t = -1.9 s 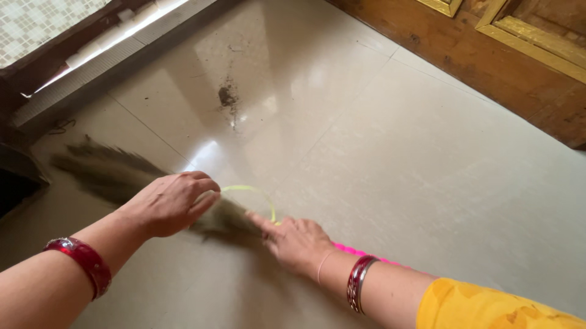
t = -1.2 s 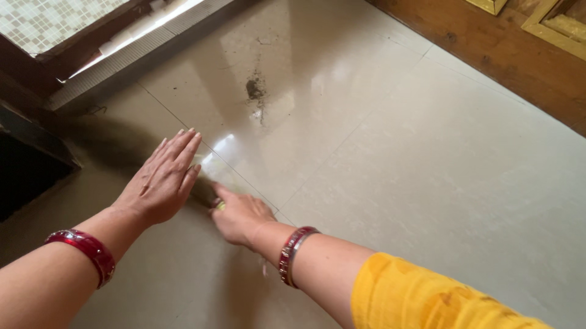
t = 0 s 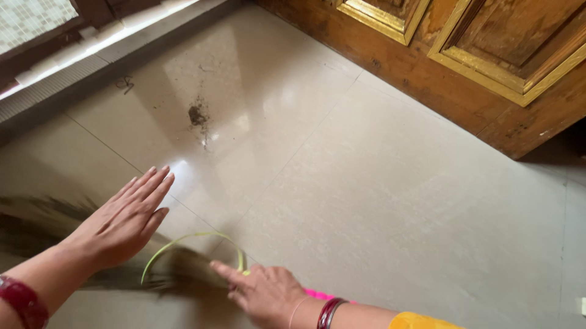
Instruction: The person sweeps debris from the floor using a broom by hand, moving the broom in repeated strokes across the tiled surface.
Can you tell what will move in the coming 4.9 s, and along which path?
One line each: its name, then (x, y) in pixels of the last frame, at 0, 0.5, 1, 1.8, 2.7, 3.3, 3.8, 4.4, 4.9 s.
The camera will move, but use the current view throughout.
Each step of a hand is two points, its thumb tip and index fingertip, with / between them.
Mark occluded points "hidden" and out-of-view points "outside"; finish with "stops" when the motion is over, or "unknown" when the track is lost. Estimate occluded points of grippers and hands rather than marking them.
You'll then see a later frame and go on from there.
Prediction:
grass broom with pink handle: (192, 270) (242, 171) (233, 244) (237, 248) (334, 163) (276, 177) (354, 153) (325, 146) (325, 170)
left hand: (166, 209)/(172, 171) (188, 207)/(193, 170) (191, 210)/(200, 172) (202, 208)/(207, 171) (235, 196)/(240, 160) (261, 178)/(264, 146) (241, 167)/(245, 135) (251, 178)/(253, 147) (248, 181)/(253, 149)
right hand: (230, 299)/(213, 262) (271, 206)/(263, 176) (266, 275)/(250, 241) (270, 274)/(252, 244) (338, 194)/(350, 173) (284, 208)/(291, 180) (355, 184)/(366, 161) (331, 177)/(339, 150) (330, 204)/(336, 177)

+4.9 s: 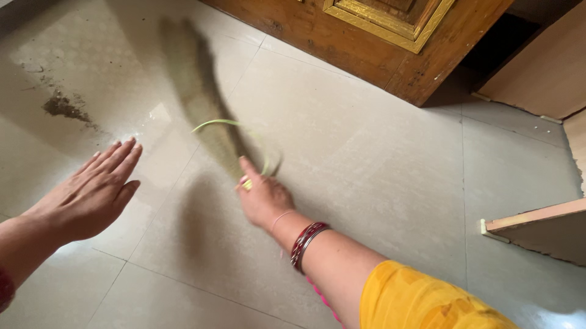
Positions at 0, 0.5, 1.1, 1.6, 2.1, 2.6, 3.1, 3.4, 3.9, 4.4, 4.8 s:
grass broom with pink handle: (229, 154) (229, 142) (186, 134) (244, 112) (245, 128) (315, 149) (390, 210) (442, 254) (516, 238) (471, 203) (483, 209)
left hand: (136, 180)/(138, 142) (140, 178)/(138, 141) (169, 132)/(168, 88) (200, 121)/(205, 76) (226, 113)/(258, 86) (308, 118)/(321, 115) (379, 138)/(396, 121) (410, 160)/(426, 140) (422, 175)/(439, 152) (413, 169)/(432, 147) (382, 161)/(409, 144)
right hand: (239, 188)/(244, 158) (239, 167)/(245, 141) (209, 151)/(203, 137) (259, 136)/(262, 131) (250, 149)/(262, 136) (311, 173)/(326, 166) (382, 231)/(390, 232) (431, 278)/(451, 281) (492, 239)/(499, 240) (448, 212)/(475, 218) (464, 218)/(492, 227)

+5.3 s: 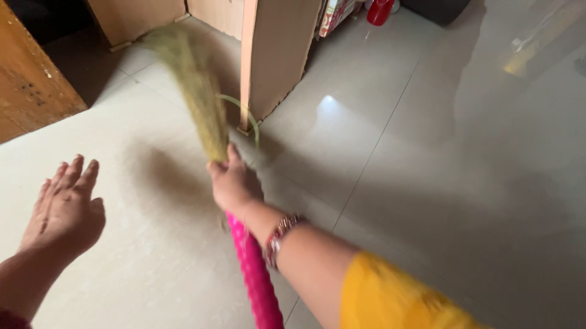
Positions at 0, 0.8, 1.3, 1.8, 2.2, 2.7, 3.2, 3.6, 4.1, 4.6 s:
grass broom with pink handle: (214, 142) (201, 184) (227, 150) (189, 229) (152, 261) (133, 208) (151, 205) (170, 200) (222, 174) (213, 196)
left hand: (95, 198)/(91, 160) (99, 186)/(95, 150) (93, 186)/(85, 150) (84, 207)/(78, 169) (75, 212)/(74, 169) (49, 209)/(51, 166) (82, 182)/(80, 142) (151, 181)/(147, 144) (155, 172)/(145, 140) (178, 169)/(172, 140)
right hand: (209, 165)/(230, 142) (218, 214)/(221, 181) (235, 176)/(244, 146) (214, 260)/(209, 222) (193, 285)/(174, 251) (177, 216)/(147, 193) (194, 229)/(181, 197) (185, 224)/(193, 208) (230, 200)/(235, 167) (231, 222)/(229, 193)

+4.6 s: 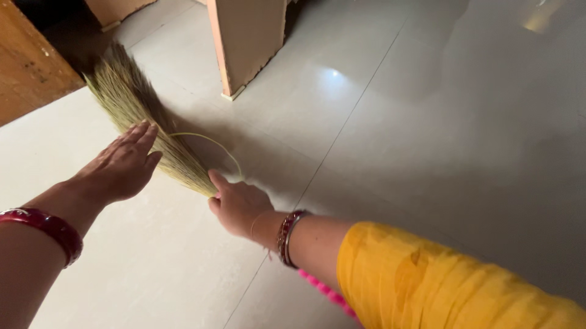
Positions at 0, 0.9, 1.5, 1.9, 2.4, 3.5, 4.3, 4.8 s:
grass broom with pink handle: (194, 175) (208, 115) (199, 110) (177, 127) (207, 145) (214, 127) (182, 175) (178, 217)
left hand: (158, 151)/(152, 123) (177, 136)/(158, 117) (157, 131)/(135, 115) (146, 153)/(128, 132) (137, 148)/(122, 124) (138, 152)/(120, 127) (133, 164)/(116, 139) (128, 175)/(112, 143)
right hand: (213, 200)/(211, 172) (196, 133)/(219, 119) (190, 123)/(203, 114) (187, 145)/(193, 127) (223, 176)/(225, 147) (216, 150)/(229, 123) (210, 208)/(202, 173) (222, 238)/(201, 208)

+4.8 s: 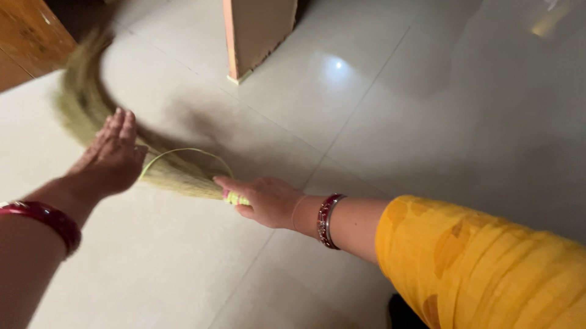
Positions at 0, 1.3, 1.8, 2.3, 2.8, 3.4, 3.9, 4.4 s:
grass broom with pink handle: (197, 185) (149, 161) (81, 205) (105, 216) (107, 172) (63, 197) (86, 218) (71, 194)
left hand: (145, 143)/(129, 111) (65, 168)/(53, 130) (13, 185)/(5, 154) (14, 187)/(1, 152) (27, 176)/(15, 141) (31, 173)/(17, 136) (22, 182)/(10, 148) (7, 172)/outside
right hand: (239, 207)/(219, 177) (185, 183)/(171, 161) (132, 222)/(107, 194) (158, 236)/(137, 212) (151, 193)/(133, 172) (115, 206)/(101, 198) (135, 233)/(118, 217) (125, 212)/(107, 188)

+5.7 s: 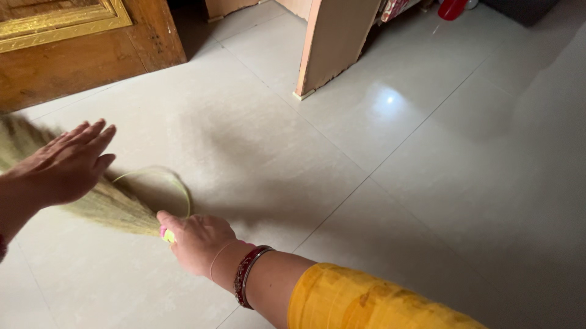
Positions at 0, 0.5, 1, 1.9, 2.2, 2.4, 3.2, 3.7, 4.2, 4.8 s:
grass broom with pink handle: (139, 219) (152, 165) (185, 158) (173, 201) (211, 171) (190, 201) (177, 199) (197, 187) (176, 173) (147, 222)
left hand: (113, 156)/(109, 125) (123, 150)/(118, 116) unknown
right hand: (177, 244)/(163, 218) (176, 184)/(163, 165) (209, 181)/(209, 169) (193, 219)/(193, 201) (228, 193)/(231, 182) (210, 226)/(208, 208) (204, 220)/(195, 190) (218, 212)/(220, 183) (195, 201)/(188, 174) (176, 238)/(166, 213)

